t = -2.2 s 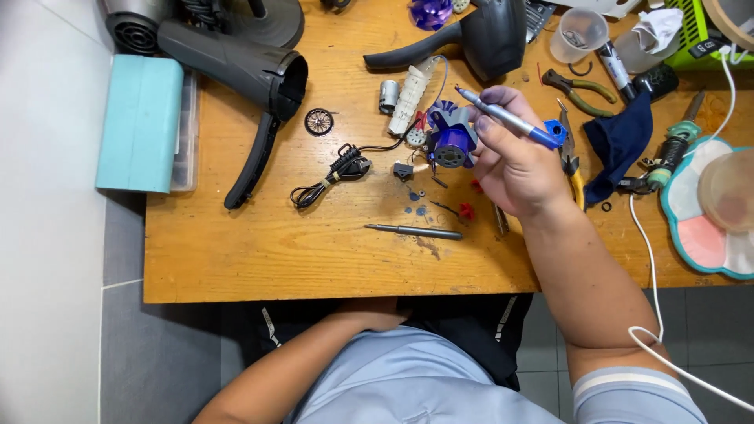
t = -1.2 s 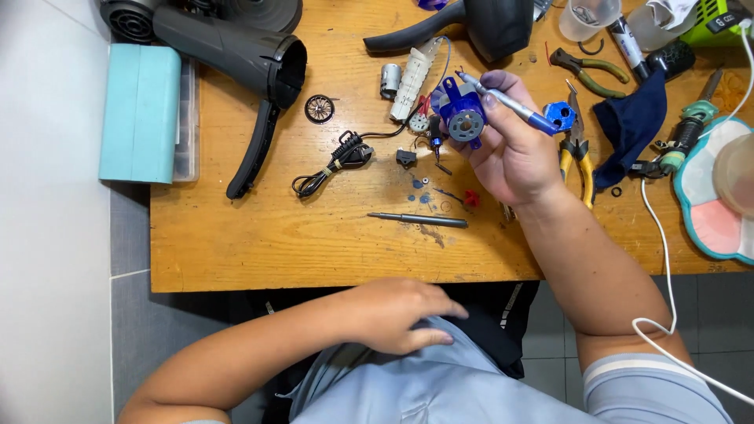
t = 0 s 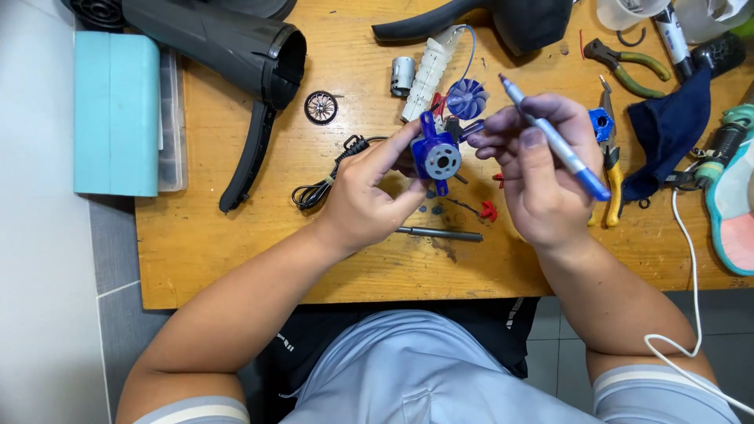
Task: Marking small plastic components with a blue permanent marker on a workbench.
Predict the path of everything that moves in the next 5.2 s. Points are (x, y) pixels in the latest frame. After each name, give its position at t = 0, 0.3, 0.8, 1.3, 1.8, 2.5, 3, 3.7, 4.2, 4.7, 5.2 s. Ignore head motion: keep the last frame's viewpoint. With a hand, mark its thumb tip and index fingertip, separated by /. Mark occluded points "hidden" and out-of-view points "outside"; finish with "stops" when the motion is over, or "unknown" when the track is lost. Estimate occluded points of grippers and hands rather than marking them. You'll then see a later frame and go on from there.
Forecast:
blue and silver permanent marker: (554, 139) (579, 170) (576, 179) (554, 206) (556, 209) (582, 187) (570, 192) (546, 203) (539, 213) (543, 213) (550, 206)
blue and grey plastic motor housing: (436, 155) (445, 160) (439, 166) (438, 170) (438, 169) (435, 160) (430, 159) (431, 164) (434, 169) stops
left hand: (426, 180)/(417, 122) (427, 188)/(423, 132) (422, 191)/(421, 136) (414, 185)/(418, 139) (412, 182)/(419, 137) (412, 180)/(415, 133) (409, 182)/(410, 133) (413, 187)/(418, 139) stops
right hand: (529, 133)/(528, 108) (561, 167)/(551, 136) (549, 179)/(553, 158) (512, 205)/(518, 184) (513, 206)/(519, 183) (546, 180)/(551, 157) (534, 184)/(534, 164) (507, 200)/(509, 182) (496, 204)/(498, 188) (496, 207)/(498, 190) (502, 204)/(504, 181)

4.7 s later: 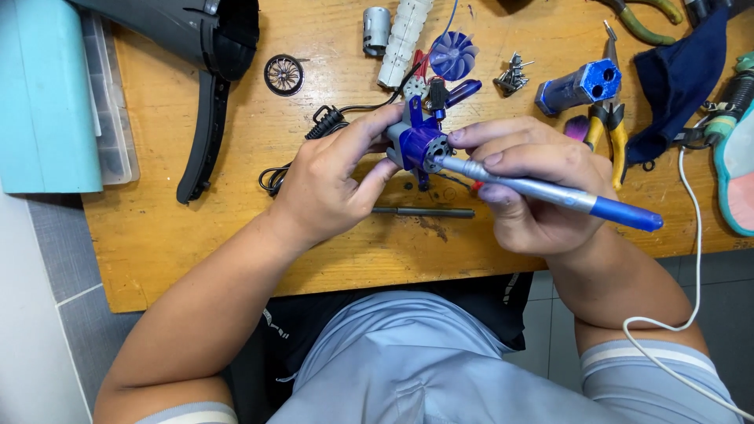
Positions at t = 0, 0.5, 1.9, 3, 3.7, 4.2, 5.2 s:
blue and silver permanent marker: (544, 192) (552, 183) (625, 133) (535, 195) (563, 197) (543, 197) (528, 200)
blue and grey plastic motor housing: (419, 145) (419, 146) (401, 139) (405, 159) (419, 158) (415, 147) (419, 145)
left hand: (389, 161)/(396, 110) (389, 162)/(399, 111) (389, 183)/(425, 148) (390, 200)/(429, 179) (409, 190)/(438, 146) (389, 167)/(407, 106) (388, 163)/(410, 103)
right hand: (489, 187)/(491, 166) (496, 182)/(497, 155) (590, 136)/(595, 114) (490, 195)/(491, 163) (521, 190)/(517, 165) (492, 194)/(491, 167) (475, 199)/(472, 174)

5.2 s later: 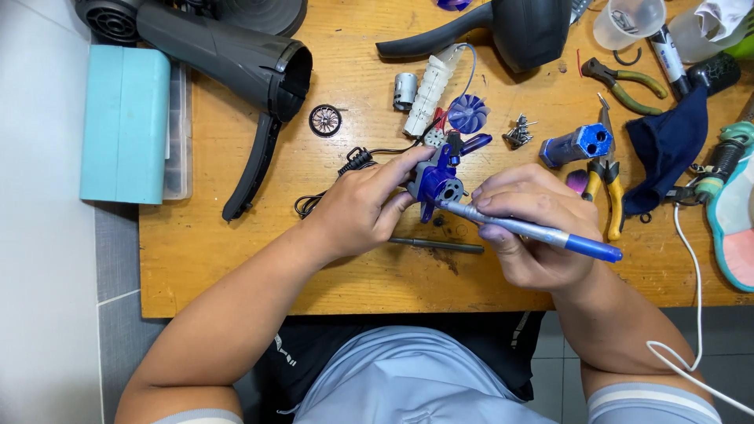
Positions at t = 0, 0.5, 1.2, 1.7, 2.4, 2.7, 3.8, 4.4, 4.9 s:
blue and silver permanent marker: (528, 230) (531, 228) (527, 238) (527, 237) (540, 229) (535, 231) (545, 225) (538, 228) (539, 227)
right hand: (483, 226)/(481, 207) (489, 223)/(487, 203) (485, 233)/(479, 216) (483, 232)/(479, 215) (494, 222)/(490, 202) (489, 226)/(486, 206) (500, 221)/(498, 197) (493, 219)/(490, 199) (493, 223)/(489, 200)

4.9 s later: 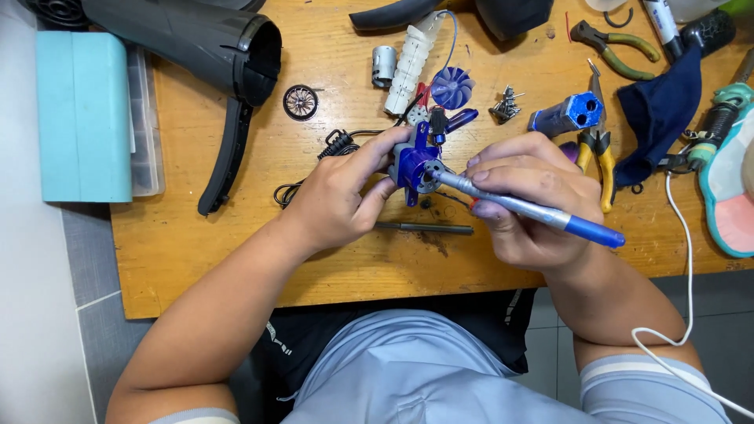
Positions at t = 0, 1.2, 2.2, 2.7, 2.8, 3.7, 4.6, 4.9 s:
right hand: (478, 205)/(475, 181) (479, 214)/(474, 197) (480, 214)/(473, 198) (474, 215)/(469, 196) (481, 213)/(476, 195) stops

